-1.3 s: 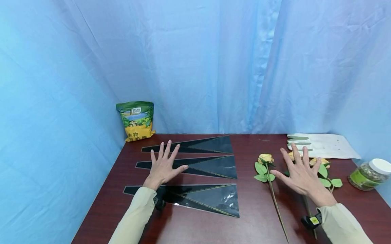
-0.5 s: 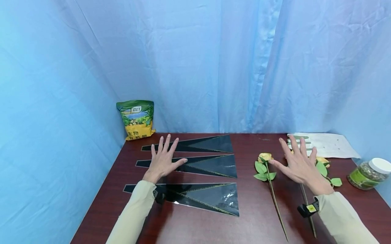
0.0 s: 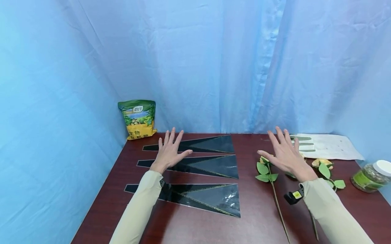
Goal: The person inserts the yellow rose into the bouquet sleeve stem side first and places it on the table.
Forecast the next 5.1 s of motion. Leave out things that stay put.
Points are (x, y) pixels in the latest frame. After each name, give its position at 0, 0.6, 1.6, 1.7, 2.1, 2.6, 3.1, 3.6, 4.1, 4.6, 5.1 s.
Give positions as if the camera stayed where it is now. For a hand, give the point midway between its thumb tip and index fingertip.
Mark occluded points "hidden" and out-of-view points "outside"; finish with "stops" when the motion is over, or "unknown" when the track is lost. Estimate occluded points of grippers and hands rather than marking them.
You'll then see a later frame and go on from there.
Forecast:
black bouquet sleeve: (199, 144) (199, 144) (199, 144) (199, 144) (199, 144) (199, 144) (191, 141) stops
right hand: (266, 140) (244, 139) (236, 144) (236, 144) (236, 144) (235, 144) (233, 143) (233, 143) (229, 137) (229, 133) (228, 134)

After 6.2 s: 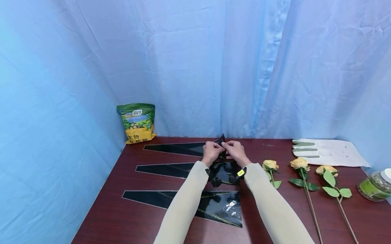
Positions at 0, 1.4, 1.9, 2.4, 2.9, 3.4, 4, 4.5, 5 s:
right hand: (226, 143) (234, 146) (231, 144) (230, 142) (242, 135) (272, 146) (290, 178) (285, 196) (279, 199)

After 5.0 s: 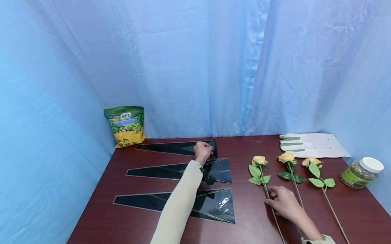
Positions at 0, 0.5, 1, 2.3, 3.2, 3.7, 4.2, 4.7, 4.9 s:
yellow rose with stem: (265, 185) (266, 186) (267, 183) (278, 159) (275, 144) (271, 139) (260, 133) (252, 132) (251, 131)
right hand: (268, 193) (269, 194) (268, 189) (270, 164) (265, 145) (259, 138) (249, 134) (243, 133) (243, 133)

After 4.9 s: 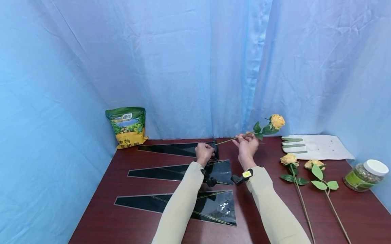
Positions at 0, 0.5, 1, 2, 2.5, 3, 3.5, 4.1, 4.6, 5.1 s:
black bouquet sleeve: (186, 150) (186, 150) (188, 150) (192, 152) (192, 152) (194, 153) stops
yellow rose with stem: (253, 133) (254, 132) (254, 134) (246, 137) (243, 137) (241, 138) (240, 137) (236, 138) stops
left hand: (217, 149) (218, 149) (221, 145) (227, 142) (226, 141) (229, 140) (229, 141) (230, 140) stops

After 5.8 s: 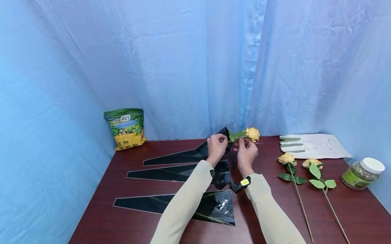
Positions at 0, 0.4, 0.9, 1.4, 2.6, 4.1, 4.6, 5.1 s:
black bouquet sleeve: (195, 155) (196, 155) (196, 157) (197, 154) (202, 149) (198, 149) (197, 150) (195, 151)
left hand: (230, 138) (230, 138) (231, 137) (232, 136) (237, 136) (224, 144) stops

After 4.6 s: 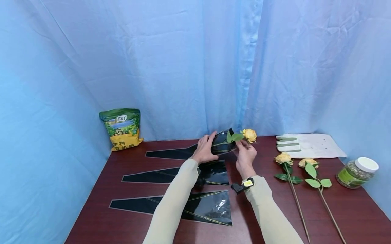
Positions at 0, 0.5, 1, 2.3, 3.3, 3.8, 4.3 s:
yellow rose with stem: (230, 140) (227, 141) (224, 142) (222, 143) (220, 143) (219, 145) (217, 145)
right hand: (240, 138) (245, 134) (246, 132) (240, 134) (240, 135) (239, 136) (238, 139)

